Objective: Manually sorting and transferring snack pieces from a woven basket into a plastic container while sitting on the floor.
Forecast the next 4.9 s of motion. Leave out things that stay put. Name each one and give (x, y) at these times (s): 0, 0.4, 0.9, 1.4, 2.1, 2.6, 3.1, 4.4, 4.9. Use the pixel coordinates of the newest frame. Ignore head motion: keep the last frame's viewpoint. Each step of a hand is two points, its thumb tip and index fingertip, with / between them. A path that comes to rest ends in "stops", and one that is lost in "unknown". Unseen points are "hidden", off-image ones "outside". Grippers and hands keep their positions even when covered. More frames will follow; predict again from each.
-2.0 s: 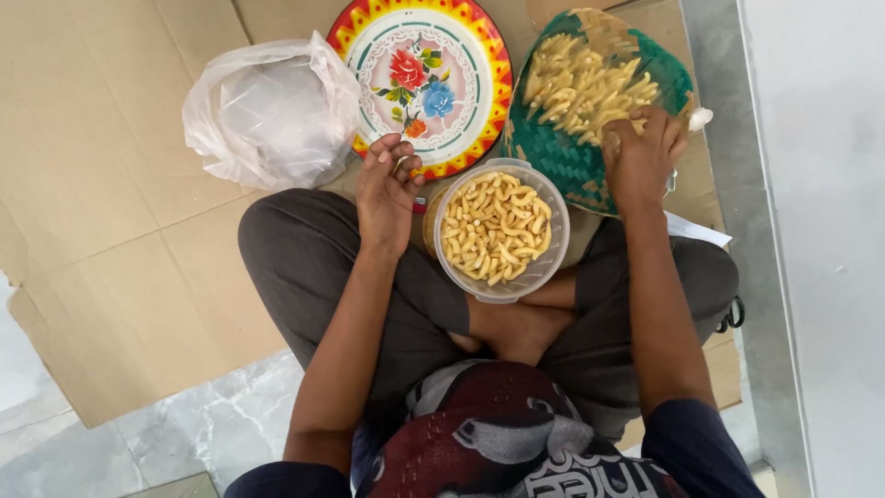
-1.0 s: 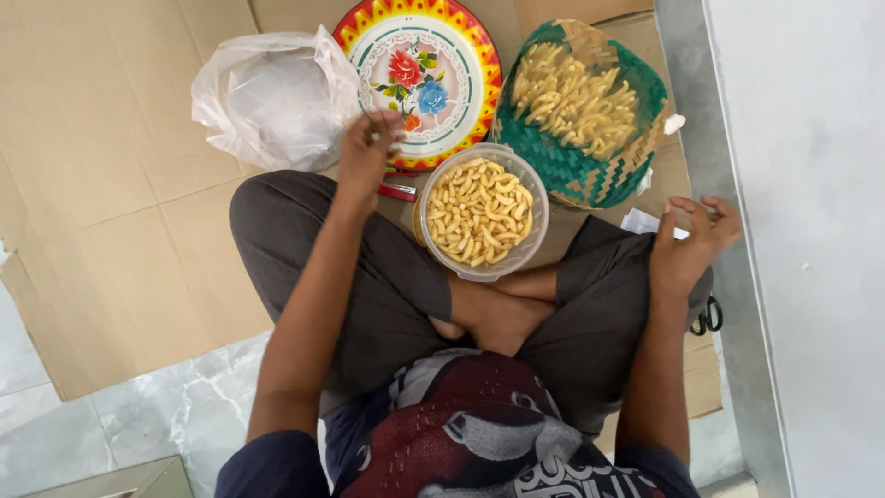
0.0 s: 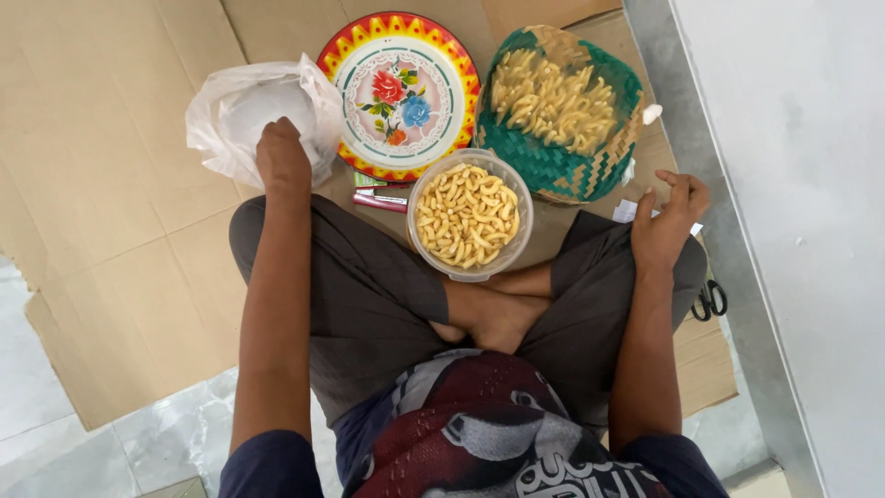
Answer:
small clear plastic snack pouch: hidden hidden (324, 85) (391, 106) (436, 161) stops
yellow snack stick: hidden hidden hidden hidden hidden (454, 147) (436, 164) stops
left hand: (292, 144)/(293, 138) (300, 134)/(292, 135) (320, 110)/(306, 90) (388, 122)/(386, 121) (427, 170)/(418, 166) (434, 175)/(426, 168) (429, 167)/(426, 157) (419, 162)/(421, 145) (420, 162)/(424, 146)
right hand: (654, 190)/(656, 172) (648, 191)/(652, 173) (652, 193)/(656, 176) (569, 169)/(548, 160) (485, 181)/(476, 165) (470, 140)/(470, 131) (459, 148)/(447, 144) (489, 203)/(487, 196) (498, 161)/(502, 150)

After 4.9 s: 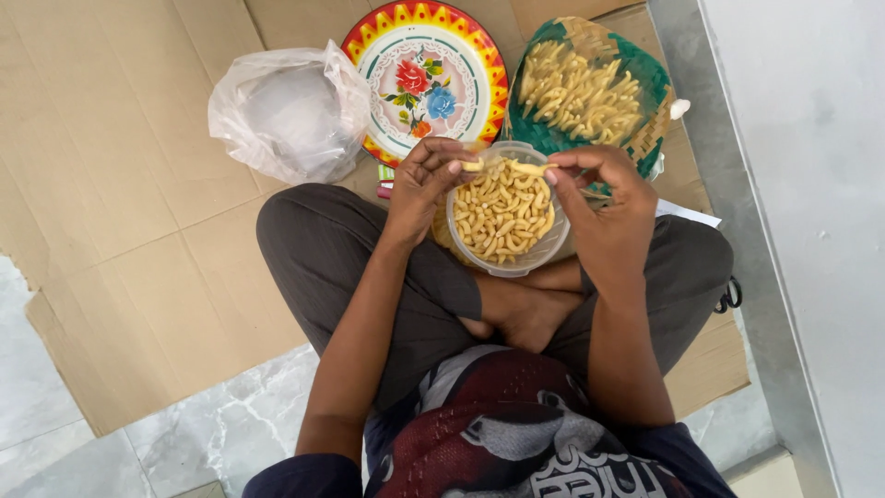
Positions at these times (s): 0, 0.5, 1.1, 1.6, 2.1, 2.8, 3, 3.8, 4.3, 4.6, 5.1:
small clear plastic snack pouch: (473, 163) (475, 163) (479, 167) (475, 166) (426, 142) (391, 128) (391, 129) (437, 146) (459, 158) (461, 161) (466, 169)
yellow snack stick: (528, 169) (491, 156) (511, 172) (477, 163) hidden hidden hidden hidden hidden hidden hidden
long yellow snack stick: hidden hidden hidden hidden hidden hidden hidden (499, 115) (500, 157) (493, 161) (485, 156)
left hand: (456, 163)/(459, 146) (463, 168)/(464, 150) (460, 166)/(464, 156) (459, 167)/(463, 153) (412, 142)/(416, 129) (359, 133)/(376, 114) (362, 135)/(374, 116) (412, 145)/(422, 134) (428, 151)/(438, 146) (432, 153)/(441, 150) (442, 160)/(451, 156)
right hand: (549, 165)/(554, 155) (503, 156)/(513, 145) (525, 177)/(529, 168) (495, 160)/(506, 157) (515, 132)/(496, 126) (444, 175)/(445, 146) (444, 176)/(446, 146) (510, 126)/(509, 109) (520, 163)/(515, 145) (513, 166)/(507, 150) (503, 157)/(495, 143)

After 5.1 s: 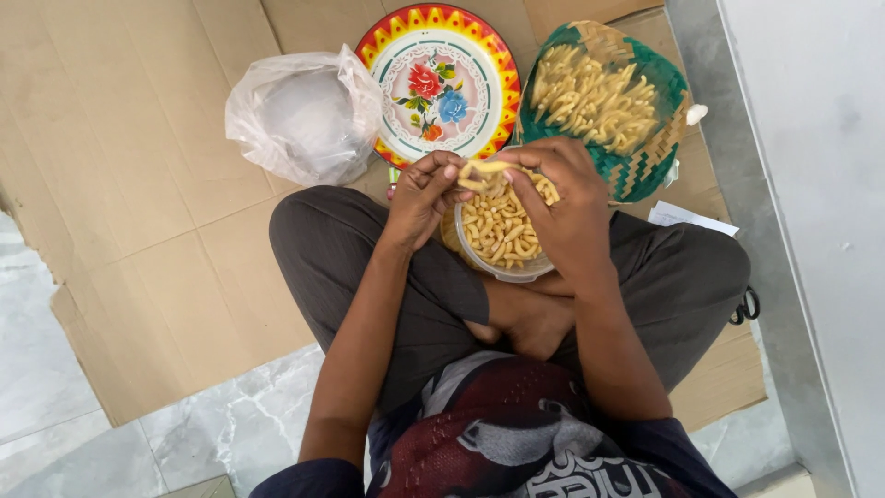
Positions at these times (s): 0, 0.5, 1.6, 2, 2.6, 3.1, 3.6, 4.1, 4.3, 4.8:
small clear plastic snack pouch: (474, 176) (475, 170) (475, 172) (468, 168) (457, 163) (455, 153) (461, 158) (466, 160) (464, 160) (461, 154)
yellow snack stick: hidden hidden hidden hidden hidden hidden (525, 173) (472, 154) (464, 150) hidden
left hand: (450, 167)/(460, 163) (449, 164)/(460, 160) (458, 172)/(466, 160) (449, 165)/(460, 154) (442, 160)/(451, 147) (440, 161)/(449, 135) (440, 158)/(456, 141) (444, 158)/(460, 145) (445, 160)/(460, 148) (442, 155)/(457, 140)
right hand: (509, 167)/(501, 153) (527, 168)/(521, 154) (493, 167)/(498, 161) (511, 168)/(489, 160) (544, 163)/(520, 148) (495, 236)/(493, 223) (538, 184)/(530, 166) (490, 161)/(485, 145) (474, 155)/(480, 146) (476, 153)/(469, 145)

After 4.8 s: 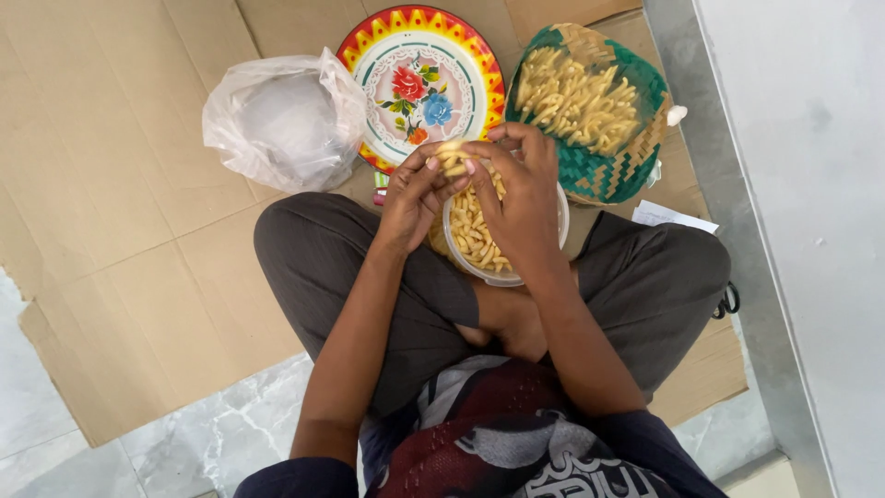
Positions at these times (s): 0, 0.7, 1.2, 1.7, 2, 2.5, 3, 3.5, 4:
small clear plastic snack pouch: (454, 158) (448, 157) (440, 160) (435, 157) (434, 159) (510, 126) (615, 163) stops
left hand: (434, 159)/(448, 144) (431, 160)/(444, 143) (431, 164)/(439, 149) (419, 155)/(429, 144) (422, 157)/(427, 145) (408, 152)/(419, 126) (405, 151)/(414, 133) (406, 156)/(413, 138) (405, 158)/(412, 138)
right hand: (470, 157)/(462, 149) (459, 167)/(450, 143) (450, 172)/(441, 153) (449, 170)/(444, 146) (455, 166)/(452, 161) (537, 134)/(536, 131) (637, 170)/(628, 166) (631, 163)/(622, 161) (629, 165)/(625, 156)

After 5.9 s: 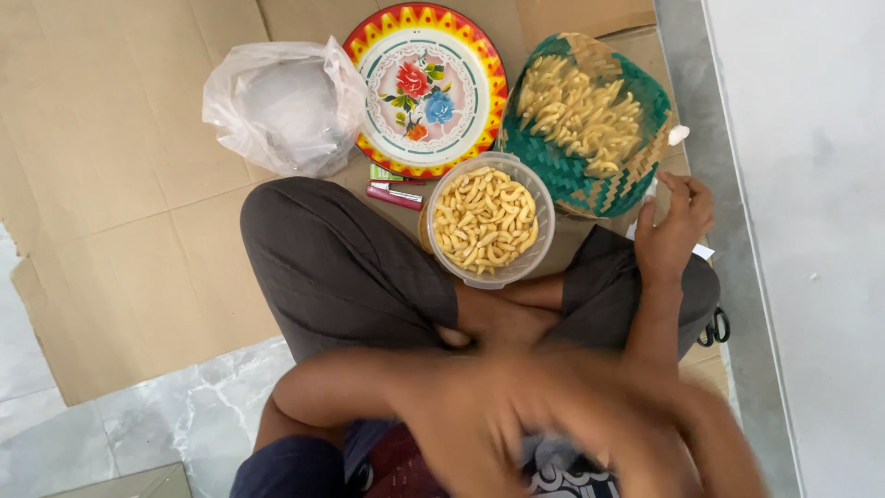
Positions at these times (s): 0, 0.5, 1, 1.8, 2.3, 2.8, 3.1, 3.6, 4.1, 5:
small clear plastic snack pouch: hidden hidden hidden (458, 230) (501, 201) (469, 212) (448, 181) (461, 188) (466, 189) (461, 179)
yellow snack stick: hidden hidden hidden hidden hidden hidden hidden hidden (519, 196) (472, 192)
right hand: (651, 197)/(659, 172) (652, 201)/(665, 172) (651, 201)/(664, 172) (456, 223)/(456, 184) (522, 195)/(519, 192) (495, 207)/(489, 200) (505, 193)/(494, 184) (492, 186)/(492, 189) (523, 203)/(523, 187) (482, 193)/(481, 185)

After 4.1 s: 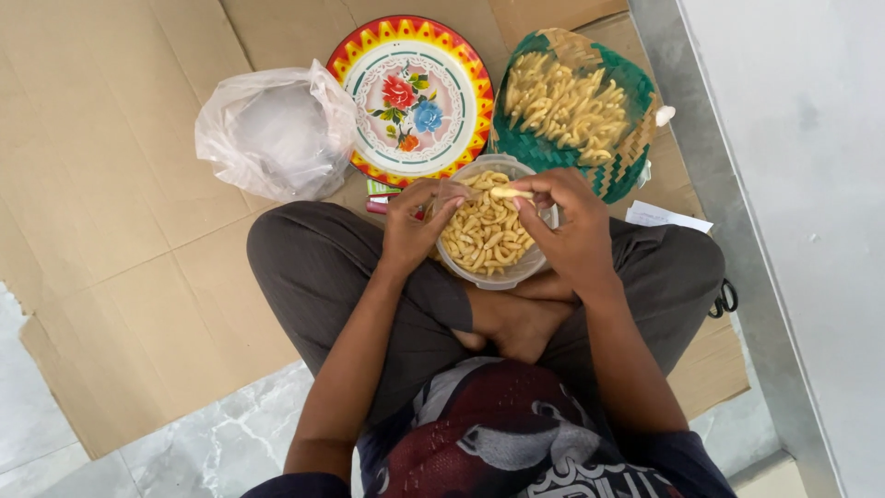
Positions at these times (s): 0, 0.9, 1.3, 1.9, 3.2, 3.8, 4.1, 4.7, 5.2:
small clear plastic snack pouch: (458, 191) (452, 181) (446, 185) (442, 174) stops
yellow snack stick: (510, 192) (463, 194) (454, 187) (444, 179) hidden hidden hidden hidden hidden
left hand: (462, 200)/(463, 190) (449, 195)/(438, 159) (447, 190)/(435, 151) (434, 178)/(431, 148) (437, 185)/(441, 166) (439, 185)/(444, 168) (435, 182)/(440, 167) (421, 175)/(433, 162) (423, 178)/(435, 165)
right hand: (514, 199)/(513, 183) (473, 194)/(471, 185) (466, 202)/(454, 190) (502, 228)/(494, 226) (456, 175)/(454, 165) (462, 194)/(450, 181) (498, 172)/(473, 158) (483, 230)/(481, 224) (473, 202)/(479, 180)

